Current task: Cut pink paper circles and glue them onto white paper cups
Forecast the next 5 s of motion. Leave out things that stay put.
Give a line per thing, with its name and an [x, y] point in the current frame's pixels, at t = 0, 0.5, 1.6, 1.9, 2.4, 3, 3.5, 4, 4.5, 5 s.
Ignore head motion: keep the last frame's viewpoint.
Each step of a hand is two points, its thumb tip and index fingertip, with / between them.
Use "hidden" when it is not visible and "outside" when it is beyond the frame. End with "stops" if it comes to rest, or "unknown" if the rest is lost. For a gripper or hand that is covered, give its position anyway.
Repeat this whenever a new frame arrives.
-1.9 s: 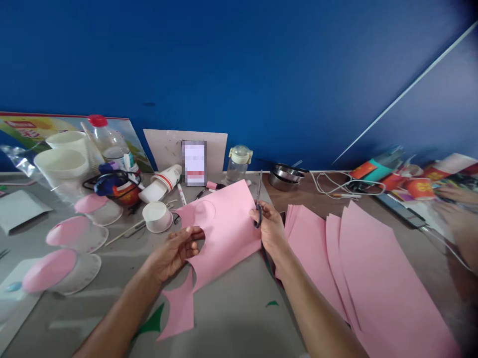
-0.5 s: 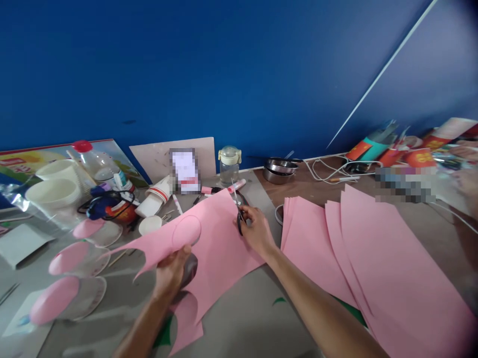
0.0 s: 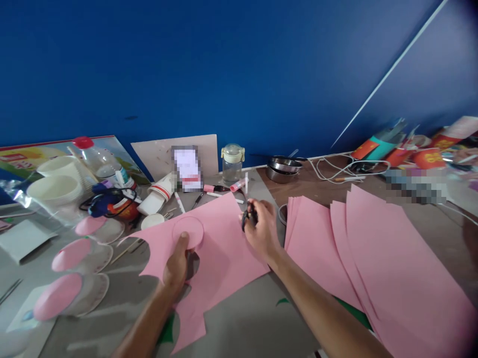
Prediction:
pink paper sheet with traced circle: [208, 239] [202, 236] [200, 227] [201, 224] [217, 217] [219, 217] [217, 220] [217, 222] [213, 222] [213, 223]
black-handled scissors: [247, 207] [229, 228] [214, 252] [212, 248] stops
right hand: [246, 216]/[246, 202] [236, 241]/[220, 235] [208, 262]/[211, 261] [205, 258]/[206, 256] [209, 260]/[202, 250] [201, 260]/[201, 247] [199, 265]/[200, 252] [199, 262]/[200, 250] stops

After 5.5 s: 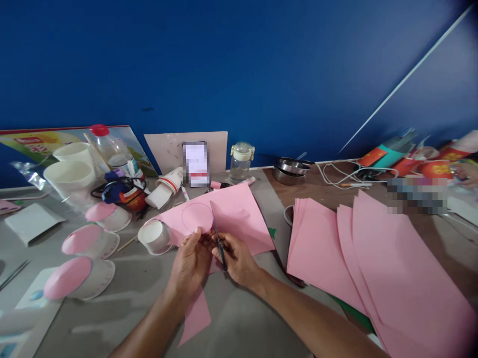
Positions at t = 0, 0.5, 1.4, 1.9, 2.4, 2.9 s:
pink paper sheet with traced circle: [221, 217] [219, 218] [217, 222] [216, 224] stops

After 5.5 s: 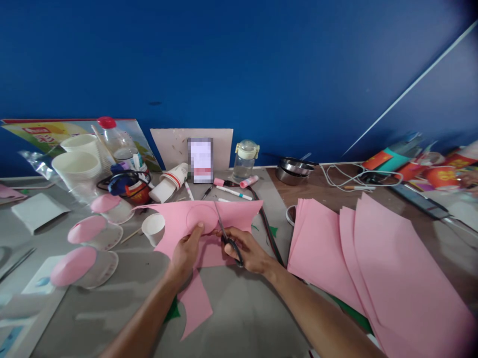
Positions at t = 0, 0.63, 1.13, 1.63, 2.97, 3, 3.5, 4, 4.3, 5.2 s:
pink paper sheet with traced circle: [208, 225] [209, 225] [209, 225] [208, 225] [204, 227] [204, 226] [203, 227] [203, 227] [201, 227] [211, 254]
black-handled scissors: [225, 235] [225, 236] [224, 235] [225, 236] [223, 235] [223, 235] [224, 234] [224, 238] [241, 240] [243, 215]
right hand: [222, 247]/[216, 240] [217, 247]/[216, 241] [217, 244]/[216, 240] [217, 245]/[218, 242] [221, 245]/[220, 242] [221, 245]/[220, 242] [219, 245]/[219, 242] [219, 252]/[218, 243] [247, 252]/[235, 247] [235, 226]/[237, 214]

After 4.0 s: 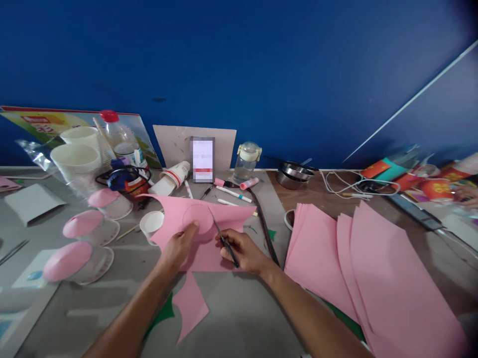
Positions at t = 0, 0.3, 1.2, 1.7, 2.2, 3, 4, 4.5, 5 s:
pink paper sheet with traced circle: [202, 227] [199, 227] [208, 255] [213, 265] [209, 248] [202, 238] stops
black-handled scissors: [223, 239] [240, 242] [242, 216] [242, 223] [240, 242] [226, 243] [222, 235] stops
left hand: [197, 223]/[193, 243] [190, 220]/[190, 238] [203, 220]/[202, 226] [204, 224]/[201, 230] [207, 223]/[205, 225] [196, 216]/[193, 219] [209, 223]/[210, 234] stops
right hand: [217, 253]/[216, 244] [246, 255]/[234, 249] [235, 228]/[237, 215] [239, 242]/[235, 227] [236, 255]/[227, 237] [223, 254]/[223, 250] [214, 244]/[213, 238] stops

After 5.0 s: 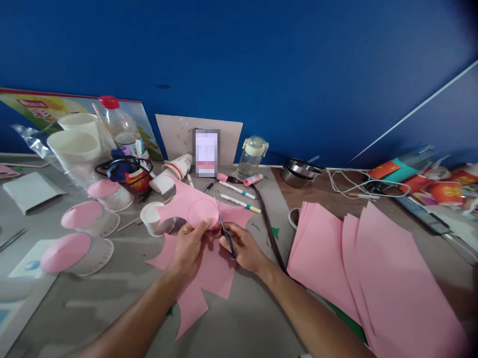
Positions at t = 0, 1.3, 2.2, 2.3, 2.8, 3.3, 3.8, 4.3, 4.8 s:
left hand: [213, 219]/[212, 228] [211, 219]/[211, 230] [207, 219]/[208, 229] [207, 219]/[207, 230] [207, 218]/[205, 230] [204, 219]/[201, 232] [201, 221]/[198, 234] [203, 222]/[200, 234] [206, 223]/[202, 237]

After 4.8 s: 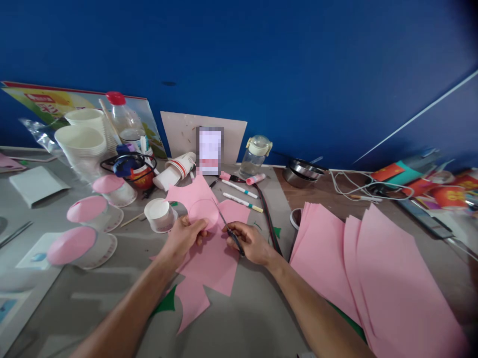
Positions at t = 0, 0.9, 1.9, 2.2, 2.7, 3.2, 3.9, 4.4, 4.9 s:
left hand: [209, 221]/[205, 234] [208, 220]/[204, 232] [207, 214]/[204, 221] [208, 213]/[207, 213] [205, 212]/[198, 223] [206, 213]/[200, 222] [208, 214]/[201, 224] [206, 215]/[199, 225] [205, 216]/[194, 227]

